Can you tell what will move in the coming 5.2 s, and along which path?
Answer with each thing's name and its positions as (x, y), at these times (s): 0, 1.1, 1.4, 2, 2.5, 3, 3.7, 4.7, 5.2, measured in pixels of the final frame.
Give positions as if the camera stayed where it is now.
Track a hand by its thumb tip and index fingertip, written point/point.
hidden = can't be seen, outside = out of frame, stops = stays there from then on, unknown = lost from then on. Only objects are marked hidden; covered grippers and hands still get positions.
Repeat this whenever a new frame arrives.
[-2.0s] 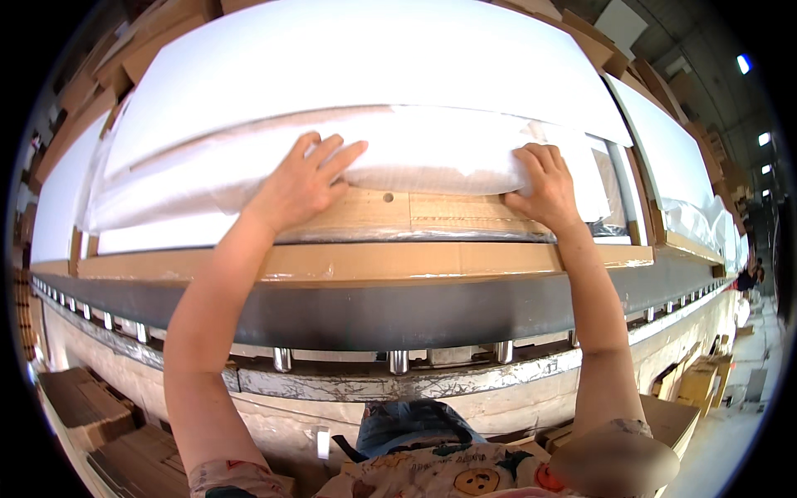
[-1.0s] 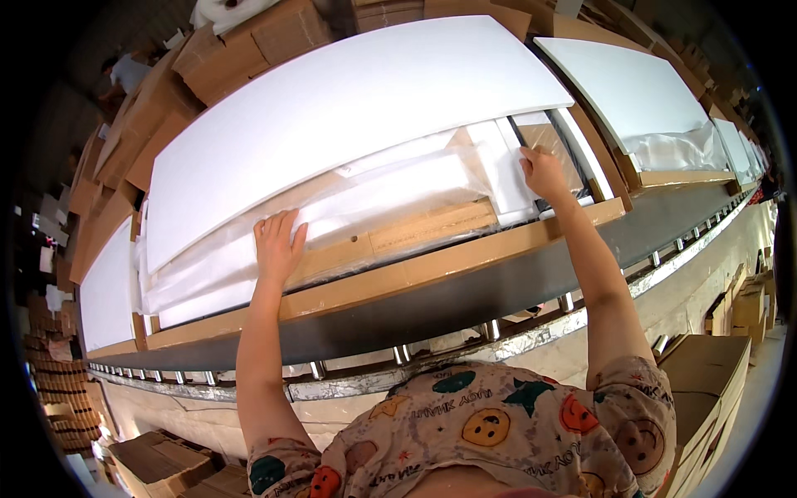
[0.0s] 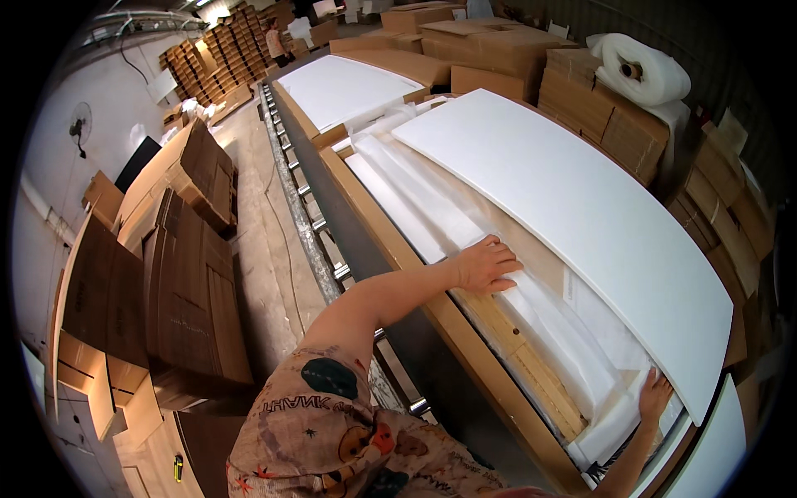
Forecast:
large white foam board: (585, 205) (597, 196) (608, 214) (579, 243) (571, 243) (580, 241) (529, 179) stops
thin white foam wrap sheet: (504, 268) (500, 262) (500, 259) (480, 247) (384, 157) stops
left hand: (510, 284)/(518, 268) (479, 262)/(502, 237) (479, 258)/(503, 244) (466, 291)/(461, 270) (461, 289)/(456, 278) (434, 318)/(435, 295) (312, 334)/(313, 331) (238, 294)/(238, 300) (243, 254)/(242, 259)
right hand: (651, 373)/(667, 370) (666, 359)/(678, 327) (663, 371)/(676, 340) (600, 386)/(602, 353) (579, 418)/(581, 387) (590, 399)/(583, 371) (599, 382)/(608, 362) (355, 113)/(361, 111) (349, 123)/(363, 114)

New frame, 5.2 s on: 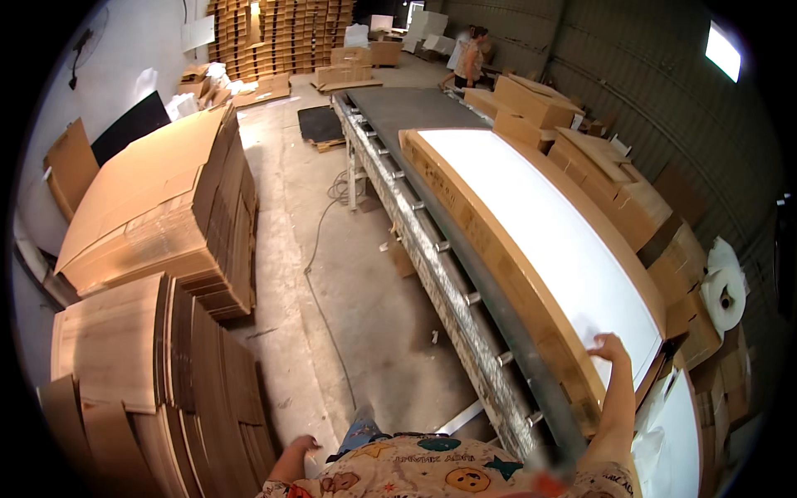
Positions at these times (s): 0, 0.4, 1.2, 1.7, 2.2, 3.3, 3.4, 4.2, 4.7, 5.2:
large white foam board: (554, 230) (554, 230) (582, 282) (581, 266) (590, 246) (567, 253) stops
long white foam strip: hidden hidden hidden hidden (542, 262) (534, 264) (533, 262) (564, 249) (559, 256) (545, 278)
left hand: (324, 446)/(315, 443) (357, 339)/(353, 337) (512, 257)/(521, 244) (531, 249)/(536, 242) (524, 193)/(540, 190) (503, 244)/(498, 237) (504, 244)/(499, 237) (526, 223)/(536, 220) (520, 235)/(534, 226) (517, 251)/(543, 234)
right hand: (587, 355)/(596, 340) (591, 370)/(602, 357) (580, 365)/(588, 365) (597, 357)/(609, 347) (631, 347)/(639, 322) (562, 327)/(574, 332) (563, 328)/(574, 332) (613, 306)/(607, 313) (603, 314)/(606, 322) (576, 333)/(585, 342)

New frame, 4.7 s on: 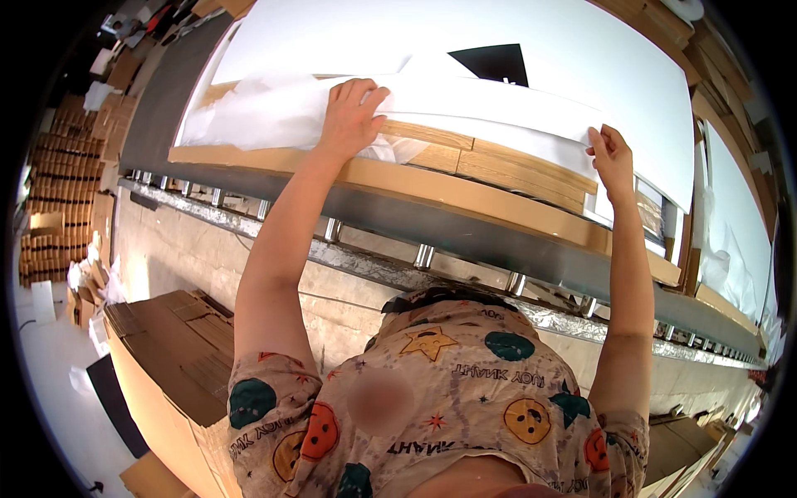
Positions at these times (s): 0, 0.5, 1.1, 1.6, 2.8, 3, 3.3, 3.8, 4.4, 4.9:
long white foam strip: (467, 100) (468, 125) (481, 126) (465, 135) (465, 135) (465, 135) (465, 135) (465, 135) (465, 135) (486, 136)
wide oak panel: (430, 156) (430, 156) (430, 156) (435, 160) (441, 160) (444, 158) (446, 155) (439, 150) stops
left hand: (382, 117)/(388, 92) (402, 141)/(412, 89) (407, 131)/(409, 99) (417, 161)/(418, 144) (423, 168)/(408, 160) (420, 163)/(408, 162) (423, 163)/(411, 159) (417, 163)/(393, 149) (420, 158)/(395, 143) (420, 153)/(401, 142)
right hand: (591, 130)/(596, 128) (571, 180)/(589, 183) (583, 200)/(589, 198) (561, 209)/(563, 203) (565, 205)/(568, 207) (567, 205)/(574, 208) (563, 203)/(571, 203) (565, 202)/(580, 203) (566, 198)/(584, 183) (568, 194)/(584, 179)

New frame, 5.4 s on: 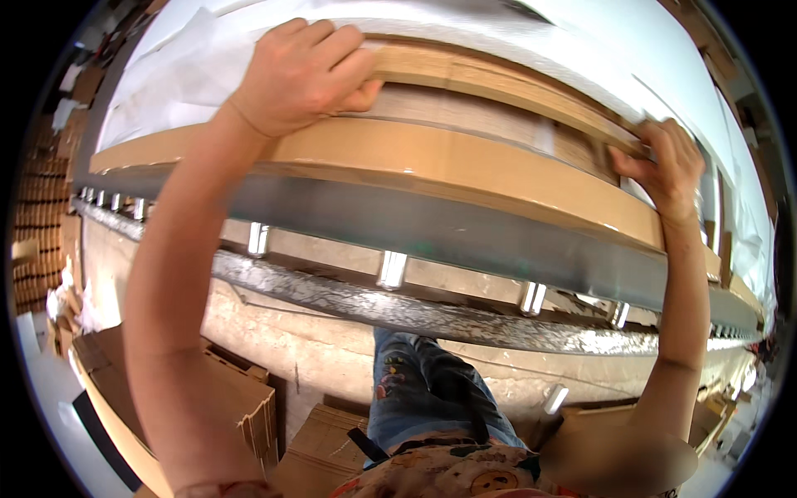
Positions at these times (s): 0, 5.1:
long white foam strip: (467, 27) (597, 16)
wide oak panel: (548, 100) (591, 28)
left hand: (365, 71)/(343, 68) outside
right hand: (610, 143)/(642, 135) (667, 93)/(685, 90)

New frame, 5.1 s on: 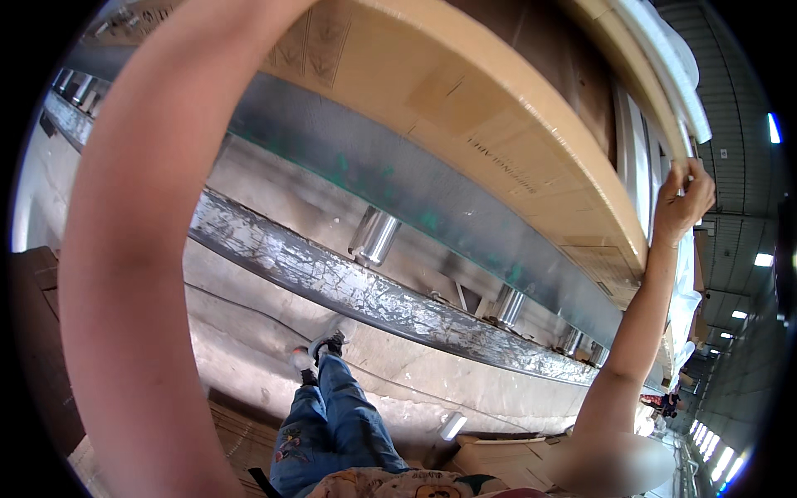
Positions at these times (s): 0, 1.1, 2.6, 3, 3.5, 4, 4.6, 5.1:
long white foam strip: (660, 81) (545, 23) (498, 33) (498, 33) (534, 22) (530, 17) (486, 19) (458, 41)
wide oak panel: (641, 87) (591, 108) (597, 133) stops
narrow oak board: hidden (593, 103) (600, 173) (600, 156) (637, 154) (642, 153) hidden hidden
left hand: outside outside (555, 99)/(574, 69) (534, 102)/(576, 67) (543, 68)/(601, 61) (543, 64)/(597, 58) (538, 100)/(594, 78) (322, 8)/(291, 25)
right hand: (670, 158)/(685, 160) (609, 181)/(634, 169) (609, 194)/(612, 148) (610, 172)/(616, 144) (645, 175)/(649, 141) (623, 211)/(629, 201) (596, 169)/(620, 126) (596, 176)/(612, 141)

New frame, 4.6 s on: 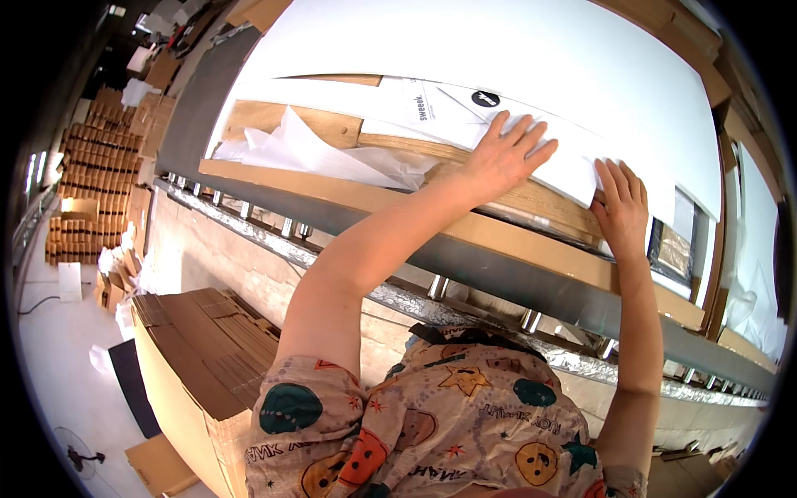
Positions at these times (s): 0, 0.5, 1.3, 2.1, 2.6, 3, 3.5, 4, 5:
long white foam strip: (467, 134) (469, 141) (484, 122) (483, 117) (499, 105) (498, 102) (499, 102) (501, 100) (503, 90)
crumpled white foam wrap sheet: (318, 152) (304, 167) (285, 153) stops
wide oak panel: (542, 208) (542, 208) (542, 208) (542, 208) (542, 208) (542, 208) (542, 208) (551, 182) (562, 255)
narrow oak board: hidden hidden (549, 161) (553, 155) (563, 148) (569, 148) (583, 154) stops
narrow oak board: (411, 146) (411, 146) (446, 144) (447, 134) (441, 126) (434, 120) (433, 112) (434, 112) (420, 100)
left hand: (525, 173)/(554, 141) (377, 178)/(369, 179) (424, 150)/(413, 129) (422, 121)/(423, 107) (472, 135)/(506, 144) (480, 138)/(506, 134) (472, 124)/(501, 128) (475, 121)/(498, 126) (478, 110)/(506, 118)
right hand: (598, 202)/(599, 163) (606, 205)/(606, 173) (609, 189)/(618, 165) (609, 183)/(625, 163) (615, 175)/(632, 153) (618, 175)/(636, 155) (618, 197)/(630, 197) (587, 230)/(588, 212) (626, 319)/(626, 323)

